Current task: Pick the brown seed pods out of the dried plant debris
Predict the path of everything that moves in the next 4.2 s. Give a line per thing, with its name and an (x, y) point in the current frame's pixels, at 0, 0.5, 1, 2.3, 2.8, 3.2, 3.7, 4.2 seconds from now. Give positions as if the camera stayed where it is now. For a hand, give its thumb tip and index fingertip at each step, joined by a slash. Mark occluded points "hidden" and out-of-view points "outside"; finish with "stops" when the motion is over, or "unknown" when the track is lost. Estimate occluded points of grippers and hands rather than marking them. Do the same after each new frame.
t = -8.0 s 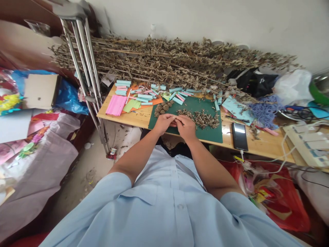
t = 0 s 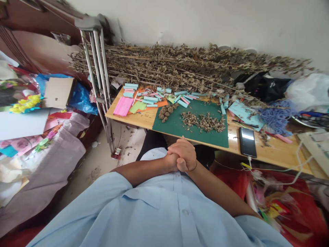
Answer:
left hand: (172, 143)/(181, 147) (177, 131)/(190, 135) (158, 113)/(172, 112) (166, 88)/(170, 87) (171, 118)/(184, 120) (183, 115)/(198, 114) (178, 99)/(189, 96) (188, 137)/(189, 139)

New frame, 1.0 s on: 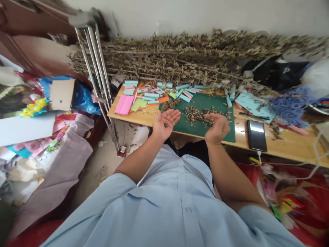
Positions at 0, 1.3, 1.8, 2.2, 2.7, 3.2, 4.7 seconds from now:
pile of dried plant debris: (202, 115) (202, 115) (202, 115) (202, 115) (202, 115) (202, 115) (217, 115)
left hand: (159, 109)/(173, 107) (166, 82)/(171, 81) (173, 113)/(187, 115) (185, 110)/(201, 108) (179, 93)/(190, 89) (191, 132)/(192, 135) (184, 113)/(187, 111)
right hand: (223, 118)/(210, 114) (214, 118)/(208, 115) (228, 115)/(212, 106) (199, 115)/(193, 99) (207, 100)/(209, 88) (211, 123)/(208, 118) (201, 104)/(197, 101)

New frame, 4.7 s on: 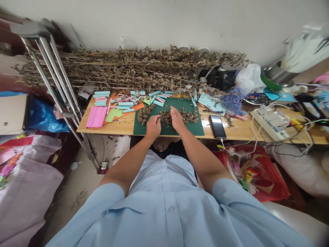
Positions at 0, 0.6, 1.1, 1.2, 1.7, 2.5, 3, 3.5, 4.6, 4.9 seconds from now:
pinch of dried leaf bits: hidden hidden hidden hidden hidden hidden (177, 120) (169, 123) (173, 123) (170, 125)
left hand: (159, 119)/(162, 117) (159, 119)/(161, 117) (161, 120)/(163, 118) (162, 120)/(164, 119) (165, 124)/(168, 124) (166, 124)/(168, 124) (167, 125)/(169, 121) (167, 125)/(169, 125) stops
right hand: (172, 109)/(169, 107) (178, 120)/(178, 113) (187, 122)/(184, 119) (185, 123)/(185, 119) (184, 123)/(180, 122) (182, 122)/(180, 116) (181, 119)/(181, 112) (173, 125)/(168, 118) (179, 124)/(177, 119) (172, 124)/(171, 118)

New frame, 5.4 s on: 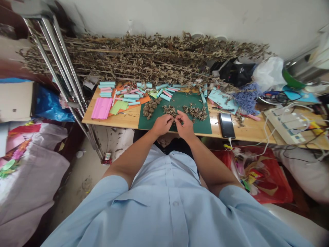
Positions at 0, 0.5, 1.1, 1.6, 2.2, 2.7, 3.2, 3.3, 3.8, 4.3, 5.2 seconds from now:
pinch of dried leaf bits: (174, 121) (177, 120) (177, 120) (176, 119) (179, 119) (179, 120) (179, 119) (180, 118) (182, 118) (177, 120) (178, 120)
left hand: (173, 120)/(174, 122) (172, 118)/(173, 119) (168, 114)/(168, 108) (171, 117)/(173, 115) (174, 120)/(175, 118) (173, 119)/(175, 118) (176, 127)/(178, 127) (177, 127)/(178, 126) (176, 125)/(178, 123) (175, 122)/(177, 120) (173, 121)/(176, 118)
right hand: (177, 120)/(177, 111) (183, 120)/(183, 113) (181, 127)/(180, 123) (181, 120)/(179, 120) (185, 116)/(186, 117) (177, 133)/(178, 133) (184, 125)/(184, 117) (186, 124)/(186, 117) (186, 121)/(188, 115) (180, 123)/(180, 115) (185, 121)/(185, 115)

